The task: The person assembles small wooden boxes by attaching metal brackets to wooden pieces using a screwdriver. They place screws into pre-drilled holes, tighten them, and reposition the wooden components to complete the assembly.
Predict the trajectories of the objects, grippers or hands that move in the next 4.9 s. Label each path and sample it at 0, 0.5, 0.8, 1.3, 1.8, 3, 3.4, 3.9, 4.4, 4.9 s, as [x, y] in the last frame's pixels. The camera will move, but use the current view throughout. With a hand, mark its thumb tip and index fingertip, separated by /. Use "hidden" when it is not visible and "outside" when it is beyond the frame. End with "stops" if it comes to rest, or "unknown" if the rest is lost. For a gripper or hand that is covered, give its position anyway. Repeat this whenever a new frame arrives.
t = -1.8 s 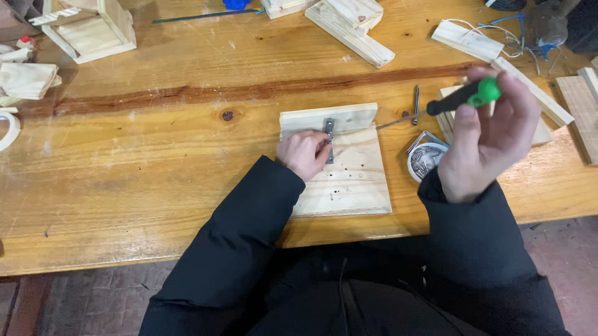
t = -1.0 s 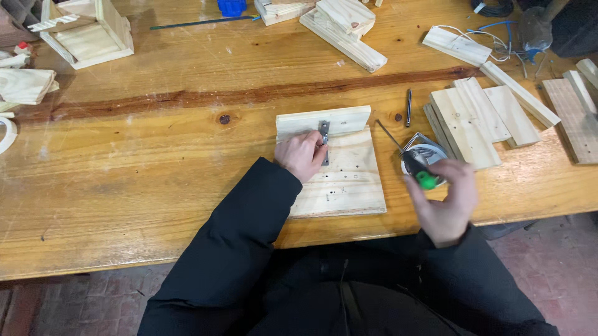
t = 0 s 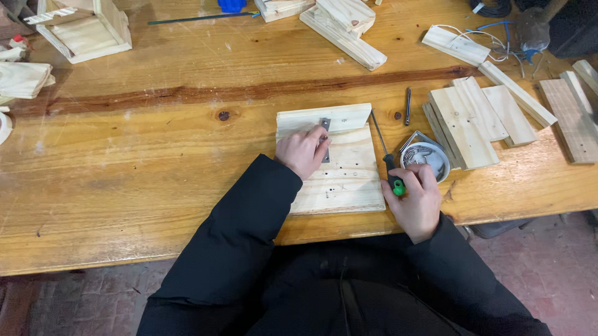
square wooden board with holes: [335, 170] [335, 170] [335, 170] [335, 170] [335, 170] [335, 170] [335, 170] [329, 169] [328, 171] [320, 148]
narrow wooden plank: [324, 119] [324, 119] [324, 119] [324, 119] [324, 119] [324, 119] [324, 119] [323, 116] [324, 119] [315, 97]
metal angle bracket: [325, 136] [325, 136] [325, 136] [325, 136] [325, 136] [325, 136] [325, 136] [323, 136] [324, 140] [322, 118]
small metal screw: hidden [340, 153] [350, 171] [351, 175] [418, 161] hidden hidden hidden hidden hidden
left hand: [325, 142]/[322, 139] [341, 156]/[344, 151] [348, 174]/[354, 168] [349, 179]/[355, 169] [328, 162]/[327, 155] [328, 163]/[326, 156] [328, 162]/[326, 156] [323, 128]/[318, 106] [321, 130]/[312, 117] [310, 114]/[292, 112]
right hand: [386, 181]/[392, 173] [384, 178]/[396, 169] [361, 177]/[362, 172] [359, 176]/[359, 175] [424, 167]/[424, 164] [414, 168]/[418, 167] [401, 172]/[403, 171] [355, 205]/[356, 188] [343, 218]/[345, 191] [336, 190]/[336, 167]

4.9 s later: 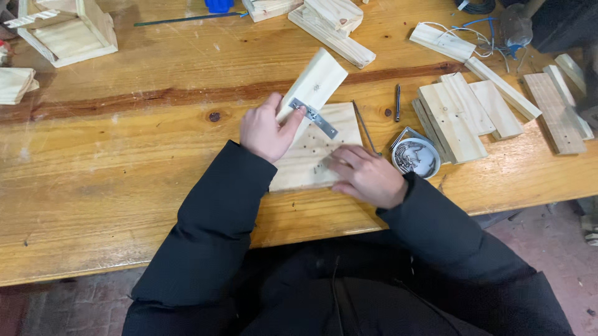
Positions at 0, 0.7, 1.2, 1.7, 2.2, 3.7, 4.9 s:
black and green screwdriver: [372, 146] [372, 146] [372, 146] [383, 149] [381, 159] stops
square wooden board with holes: [313, 147] [312, 104] stops
narrow wooden plank: [306, 96] [283, 109] [301, 130] [295, 128] [295, 133] stops
metal angle bracket: [314, 117] [289, 108] [316, 133] [311, 136] [315, 141] [315, 145] [313, 147]
left hand: [302, 113]/[284, 111] [284, 105]/[287, 103] [296, 118]/[303, 125] [287, 116]/[304, 125] [295, 124]/[303, 124] [298, 124]/[311, 123] [298, 127]/[306, 119]
right hand: [330, 188]/[329, 165] [348, 139]/[341, 125] [394, 149]/[382, 144] [381, 160]/[388, 148] [400, 174]/[395, 160] [404, 168]/[395, 163] [398, 172]/[389, 167]

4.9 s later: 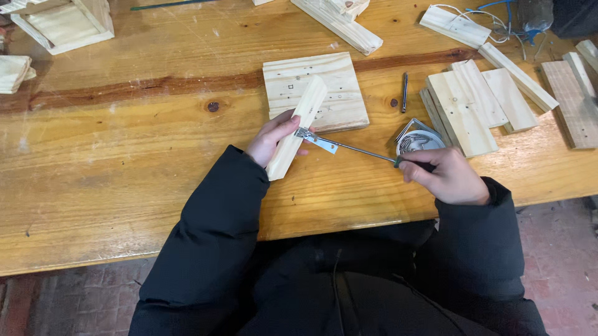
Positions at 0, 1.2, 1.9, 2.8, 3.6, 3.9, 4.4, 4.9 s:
narrow wooden plank: [297, 128] [286, 121] [292, 128] [288, 124] stops
left hand: [299, 118]/[308, 110] [283, 109]/[295, 108] [292, 113]/[299, 118] stops
right hand: [404, 166]/[394, 161] [387, 164]/[387, 148] [400, 162]/[398, 183] [390, 164]/[385, 149] [400, 161]/[387, 156] [390, 166]/[389, 146] [388, 168]/[388, 149] [385, 165]/[384, 154]

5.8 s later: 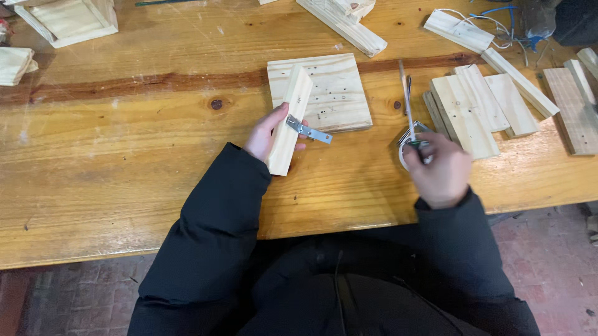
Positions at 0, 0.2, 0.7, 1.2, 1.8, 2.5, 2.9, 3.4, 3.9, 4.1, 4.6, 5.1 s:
black and green screwdriver: [412, 131] [393, 141] [388, 146] [389, 149] [389, 149] [389, 149] [389, 149] [389, 149] [395, 150] [409, 146] [378, 164] [378, 162]
small metal screw: hidden [310, 138] [310, 138] [310, 138] [323, 171] [419, 156] hidden hidden hidden hidden hidden hidden
left hand: [287, 105]/[296, 111] [282, 102]/[292, 108] [277, 98]/[286, 104] [278, 97]/[286, 105] [280, 98]/[287, 105] [283, 105]/[295, 109] [285, 104]/[296, 110] [285, 104]/[295, 109] [287, 108]/[293, 107] [292, 110]/[298, 109] [297, 113]/[304, 111] [297, 114]/[304, 112]
right hand: [406, 148]/[417, 140] [391, 156]/[397, 148] [383, 153]/[394, 148] [317, 148]/[318, 142] [327, 175]/[330, 174] [422, 161]/[424, 156] [422, 160]/[422, 154] [395, 163]/[403, 160] [394, 170]/[405, 157] [425, 164]/[426, 149] [401, 174]/[394, 165] [401, 170]/[392, 166]

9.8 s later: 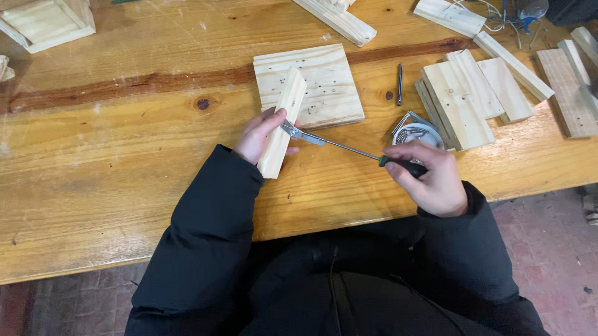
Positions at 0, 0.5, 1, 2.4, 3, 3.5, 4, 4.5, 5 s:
black and green screwdriver: [369, 156] [369, 157] [368, 160] [369, 156] [352, 158] [383, 137] [376, 134] [378, 139] [378, 139]
narrow wooden plank: [282, 122] [281, 122] [282, 121] [282, 121] [282, 121] [279, 118] [273, 115] [254, 147] [256, 171]
metal angle bracket: [301, 133] [301, 133] [302, 134] [307, 137] [292, 184] stops
small metal screw: hidden hidden hidden hidden [337, 161] [337, 161] [337, 161] [327, 174] hidden
left hand: [285, 111]/[291, 110] [284, 110]/[290, 111] [285, 111]/[291, 111] [285, 109]/[291, 109] [284, 108]/[289, 108] [275, 104]/[289, 108] [271, 101]/[275, 101] [248, 136]/[244, 128] [258, 186]/[240, 162]
right hand: [389, 163]/[385, 152] [382, 170]/[381, 153] [381, 170]/[380, 155] [383, 166]/[378, 158] [359, 166]/[358, 157] [384, 148]/[389, 142] [367, 147]/[372, 140] [341, 168]/[339, 167] [350, 169]/[350, 170]

